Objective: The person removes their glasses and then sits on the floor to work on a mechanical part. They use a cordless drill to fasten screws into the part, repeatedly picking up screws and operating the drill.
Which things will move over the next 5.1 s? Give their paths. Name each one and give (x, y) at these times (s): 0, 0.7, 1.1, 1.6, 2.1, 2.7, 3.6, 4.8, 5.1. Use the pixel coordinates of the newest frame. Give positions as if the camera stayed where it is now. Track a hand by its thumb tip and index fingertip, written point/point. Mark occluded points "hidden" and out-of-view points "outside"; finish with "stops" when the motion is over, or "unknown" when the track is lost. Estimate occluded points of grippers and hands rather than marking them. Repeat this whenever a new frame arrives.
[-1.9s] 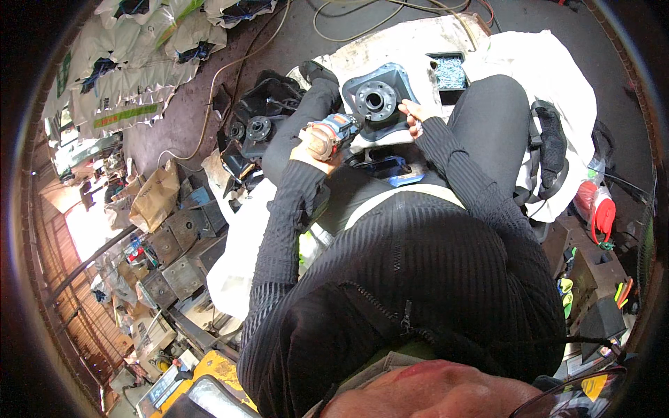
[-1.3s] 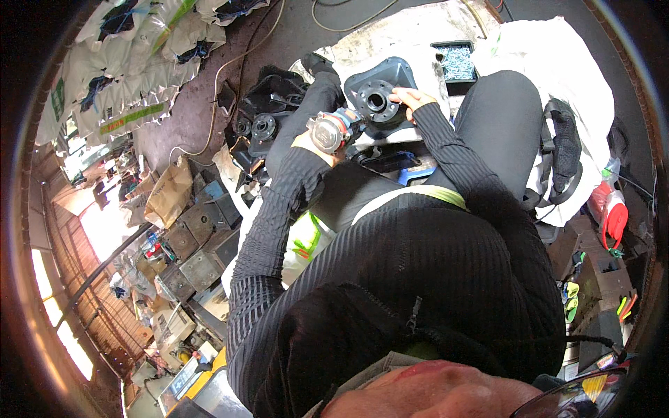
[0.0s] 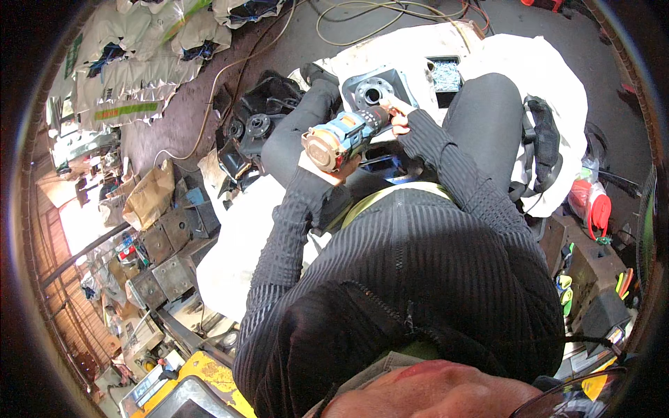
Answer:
blue and red cordless drill: (339, 140) (346, 150) (330, 110) (342, 84) (341, 92) (342, 103) (363, 204) stops
black plastic speaker horn: (374, 95) (374, 95) (377, 98) (379, 98) (380, 99) (373, 97) (207, 152) hidden hidden
black plastic speaker horn: hidden hidden hidden hidden hidden hidden hidden (257, 278) (206, 299)
left hand: (356, 161)/(350, 130) (343, 143)/(348, 128) (337, 131)/(335, 107) (347, 110)/(347, 85) (341, 114)/(335, 102) (347, 128)/(341, 116) (225, 153)/(229, 158) (232, 262)/(229, 260) (183, 300)/(176, 290)
right hand: (393, 106)/(382, 105) (388, 116)/(378, 110) (399, 102)/(397, 106) (384, 103)/(389, 106) (378, 109)/(383, 112) (379, 102)/(386, 102) (365, 84)/(357, 87) (534, 227)/(538, 230) (510, 214)/(518, 213)

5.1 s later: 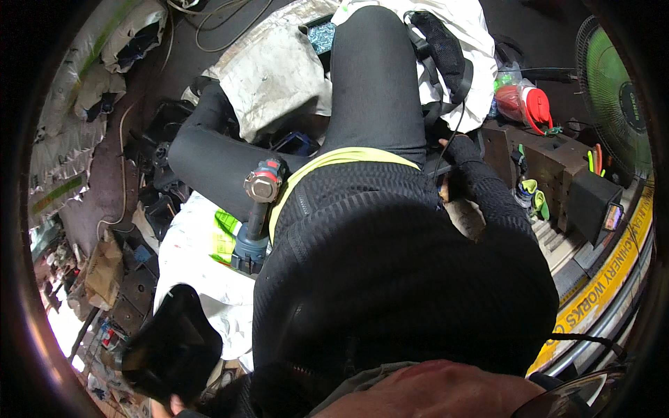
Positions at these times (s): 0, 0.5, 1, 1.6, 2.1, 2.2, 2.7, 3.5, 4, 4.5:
blue and red cordless drill: (262, 192) (262, 192) (262, 192) (262, 192) (262, 192) (262, 192) (271, 187) (233, 147) (217, 155) (221, 165)
black plastic speaker horn: (172, 347) (244, 62) (262, 83) (260, 85) stops
handful of small silver screws: hidden hidden hidden hidden hidden hidden (300, 76) (291, 96) (290, 99) hidden
left hand: (155, 357)/(145, 349) (259, 76)/(239, 62) (254, 101)/(246, 71) (258, 86)/(246, 71) (249, 86)/(239, 81) (251, 88)/(239, 81) (270, 215)/(258, 183) (256, 164)/(239, 140) (245, 171)/(227, 153) (245, 181)/(230, 163)
right hand: (442, 142)/(450, 139) (438, 137)/(447, 142) (436, 143)/(450, 138) (441, 91)/(445, 66) (271, 91)/(259, 75) (271, 80)/(268, 63) (295, 65)/(284, 61) (280, 79)/(264, 92) (277, 94)/(268, 97) (275, 107)/(271, 108)

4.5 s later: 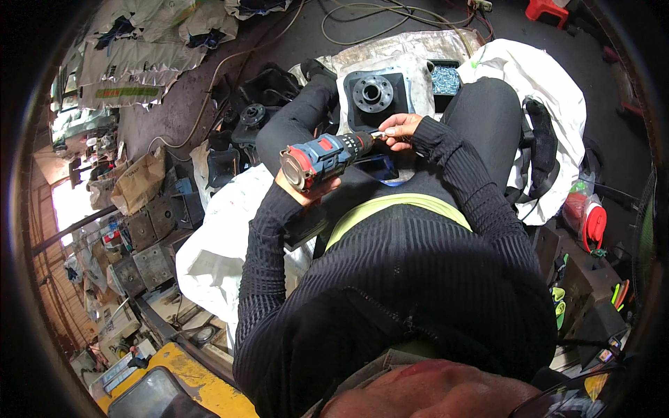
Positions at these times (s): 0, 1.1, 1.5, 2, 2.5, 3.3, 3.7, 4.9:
blue and red cordless drill: (321, 159) (307, 129) (313, 113) (319, 127) (318, 126) (327, 101) (331, 106) (341, 135)
round black flange with holes: (372, 93) (374, 94) (371, 97) (367, 110) (365, 109) (369, 102) (371, 105) (373, 93)
left hand: (335, 184)/(327, 161) (328, 154)/(317, 130) (330, 135)/(313, 112) (325, 138)/(326, 120) (327, 140)/(330, 119) (334, 127)/(335, 105) (337, 131)/(330, 113) (349, 164)/(342, 136)
right hand: (387, 131)/(381, 129) (402, 99)/(401, 108) (382, 98)/(391, 100) (382, 110)/(389, 114) (382, 113)/(388, 117) (381, 100)/(389, 103) (383, 103)/(392, 108) (410, 101)/(388, 104)

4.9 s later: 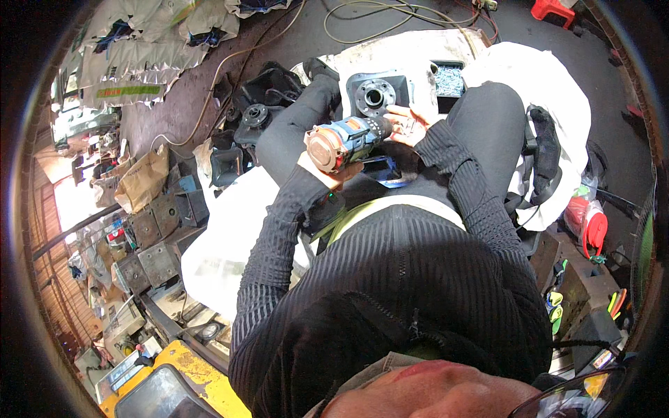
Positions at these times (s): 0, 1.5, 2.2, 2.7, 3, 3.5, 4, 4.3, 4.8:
blue and red cordless drill: (343, 142) (327, 142) (310, 101) (310, 110) (310, 118) (311, 110) (321, 107) (323, 97) (321, 109)
left hand: (351, 170)/(344, 142) (332, 171)/(330, 147) (322, 124)/(312, 108) (321, 137)/(312, 121) (320, 144)/(314, 131) (325, 136)/(317, 109) (325, 126)/(323, 106) (328, 118)/(328, 98) (319, 127)/(323, 113)
right hand: (412, 105)/(391, 108) (384, 122)/(378, 127) (400, 99)/(400, 103) (379, 94)/(370, 102) (376, 98)/(368, 102) (395, 102)/(394, 111) (387, 106)/(392, 113) stops

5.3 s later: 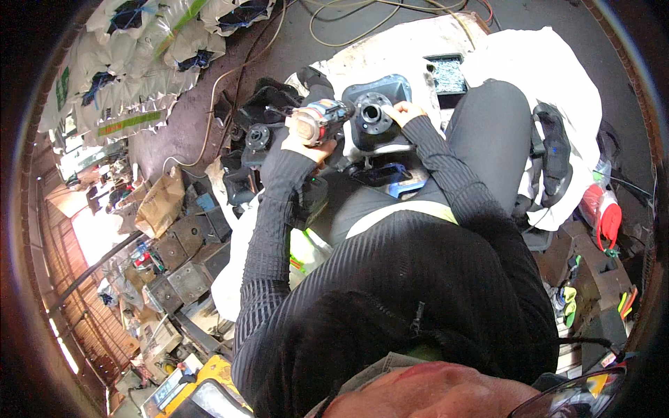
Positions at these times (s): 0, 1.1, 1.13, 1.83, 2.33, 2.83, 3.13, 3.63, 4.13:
blue and red cordless drill: (318, 121) (351, 190) (350, 193) (336, 161) (348, 135) (351, 139) (349, 136) (344, 160) (355, 186)
handful of small silver screws: hidden (405, 141) (404, 141) (417, 138) hidden hidden hidden (415, 123) (411, 136)
left hand: (332, 146)/(326, 122) (357, 206)/(355, 183) (358, 206)/(356, 182) (345, 180)/(342, 159) (348, 154)/(347, 136) (345, 160)/(347, 148) (350, 155)/(351, 139) (358, 184)/(345, 149) (367, 205)/(365, 183)
right hand: (386, 111)/(394, 115) (399, 130)/(393, 117) (400, 130)/(393, 117) (414, 125)/(407, 120) (390, 110)/(393, 113) (388, 113)/(391, 120) (388, 114)/(393, 120) (408, 112)/(404, 106) (407, 122)/(402, 111)

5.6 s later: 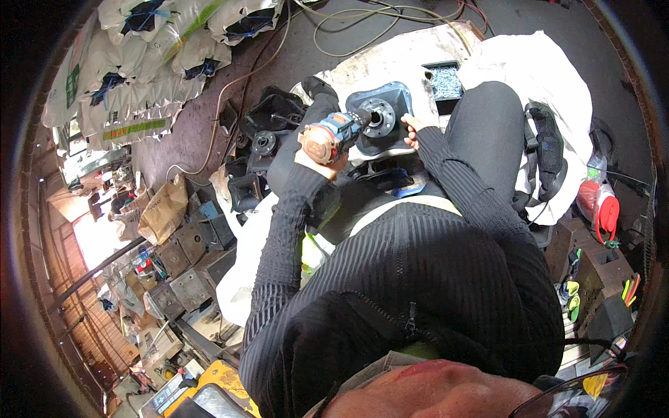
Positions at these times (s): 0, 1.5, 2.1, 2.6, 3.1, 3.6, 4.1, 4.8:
blue and red cordless drill: (330, 137) (352, 117) (356, 226) stops
black plastic speaker horn: (379, 117) (380, 114) (336, 134) (234, 195) hidden hidden hidden hidden
black plastic speaker horn: hidden hidden hidden hidden hidden (285, 286) (204, 187) (380, 111)
round black flange with holes: (375, 118) (377, 120) (351, 116) hidden hidden hidden hidden hidden
left hand: (344, 159)/(340, 132) (353, 136)/(349, 118) (330, 208)/(314, 182) (233, 191)/(236, 193) (293, 260)/(291, 261) (261, 256)/(250, 254) (237, 173)/(225, 164) (355, 100)/(349, 94)
right hand: (404, 117)/(402, 126) (384, 120)/(392, 125) (370, 110)/(363, 112) (410, 102)/(406, 103) (452, 85)/(442, 88) (546, 212)/(544, 216) (519, 214)/(524, 216) (539, 222)/(545, 221)

